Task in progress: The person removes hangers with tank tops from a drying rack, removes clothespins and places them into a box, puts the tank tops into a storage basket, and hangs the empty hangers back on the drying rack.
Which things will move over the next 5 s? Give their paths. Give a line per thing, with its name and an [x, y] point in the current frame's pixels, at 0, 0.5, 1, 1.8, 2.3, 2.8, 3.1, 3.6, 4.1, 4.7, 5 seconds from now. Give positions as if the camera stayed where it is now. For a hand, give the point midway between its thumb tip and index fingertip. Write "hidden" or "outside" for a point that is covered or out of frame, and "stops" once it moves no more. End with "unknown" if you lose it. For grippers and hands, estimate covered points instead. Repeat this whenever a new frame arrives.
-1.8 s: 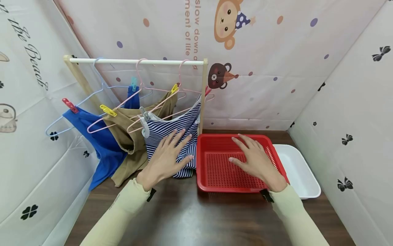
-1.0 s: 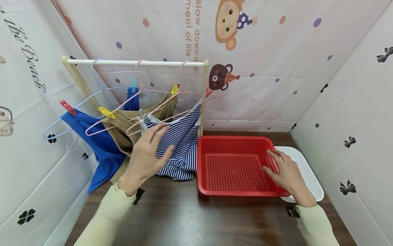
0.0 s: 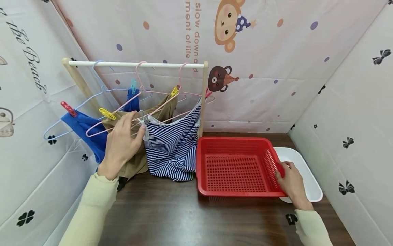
pink wire hanger: [178, 100] [178, 100] [179, 99] [179, 99] [178, 99] [176, 95] [173, 95] [164, 100] [155, 103] [144, 110] [144, 112]
red clothespin: [208, 94] [208, 94] [208, 93] [209, 93] [208, 93] [204, 87] [201, 83] [197, 83] [192, 85] [182, 87] [183, 89]
gray clothespin: [144, 117] [144, 118] [144, 118] [144, 119] [143, 119] [138, 119] [133, 120] [124, 129] [116, 137] [108, 147] [108, 149]
left hand: [139, 118] [145, 124] [144, 126] [146, 125] [147, 125] [141, 126] [138, 127] [129, 136] [122, 144] [118, 150] [118, 151]

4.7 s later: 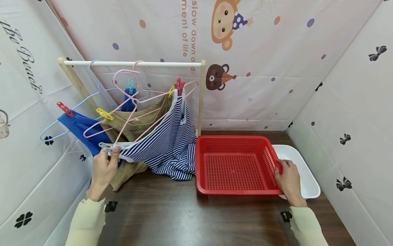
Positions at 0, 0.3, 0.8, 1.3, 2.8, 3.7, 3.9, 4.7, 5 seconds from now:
pink wire hanger: [141, 109] [141, 111] [151, 118] [176, 119] [245, 130] [248, 139] [247, 141] [246, 147] [246, 148]
navy and white striped tank top: [165, 141] [165, 142] [170, 146] [180, 150] [219, 156] [223, 163] [223, 164] [220, 167] [220, 167]
red clothespin: [180, 86] [180, 88] [192, 94] [221, 103] [290, 127] [278, 138] [275, 140] [271, 145] [271, 145]
gray clothespin: [106, 147] [106, 149] [114, 151] [134, 147] [190, 140] [206, 144] [206, 147] [207, 155] [207, 155]
left hand: [116, 150] [116, 151] [124, 153] [143, 151] [196, 147] [209, 152] [209, 154] [208, 161] [208, 162]

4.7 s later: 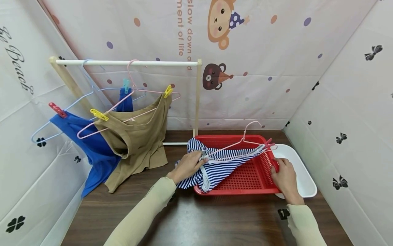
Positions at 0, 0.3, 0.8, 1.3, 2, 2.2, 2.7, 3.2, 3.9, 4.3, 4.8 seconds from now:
red clothespin: [268, 145] [268, 145] [269, 145] [268, 145] [269, 145] [270, 146] [272, 144] [292, 144] [286, 166] [285, 169] [281, 168]
right hand: [277, 164] [279, 161] [282, 143] [275, 143] [274, 144] [275, 146] [280, 144] [293, 145] [288, 167] [286, 171] [287, 167]

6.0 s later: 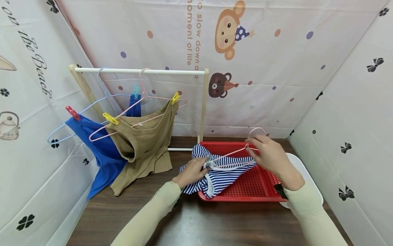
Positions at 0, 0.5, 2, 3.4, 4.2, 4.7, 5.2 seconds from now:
gray clothespin: [208, 163] [208, 163] [209, 163] [241, 144] [285, 153] [294, 161] [293, 171]
right hand: [248, 148] [221, 154] [209, 165] [242, 146] [286, 155] [295, 163] [292, 173]

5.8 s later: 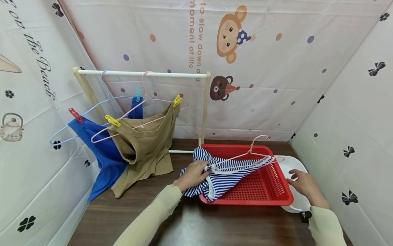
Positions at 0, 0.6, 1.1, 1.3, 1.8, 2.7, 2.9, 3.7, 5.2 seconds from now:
left hand: [212, 171] [212, 171] [212, 171] [213, 171] [212, 170] [208, 168] [204, 167] [194, 171] [205, 173]
right hand: [292, 179] [285, 159] [264, 152] [257, 152] [250, 154] [253, 154] [255, 153] [257, 153] [263, 159]

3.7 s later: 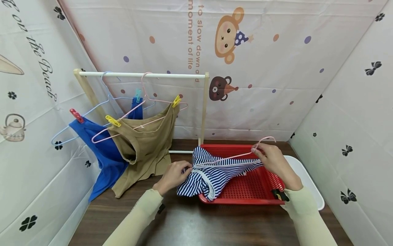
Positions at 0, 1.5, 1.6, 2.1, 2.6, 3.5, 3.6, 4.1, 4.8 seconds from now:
pink wire hanger: [251, 156] [248, 158] [248, 159] [249, 159] [248, 159] [244, 160] [244, 160] [242, 159] [238, 159]
navy and white striped tank top: [216, 175] [218, 175] [217, 175] [218, 176] [218, 176] [225, 175] stops
left hand: [193, 170] [204, 173] [205, 173] [207, 173] [206, 173] [202, 174] stops
right hand: [255, 152] [262, 158] [266, 159] [270, 160] [274, 159] [285, 161] [285, 161] [284, 166] [282, 167]

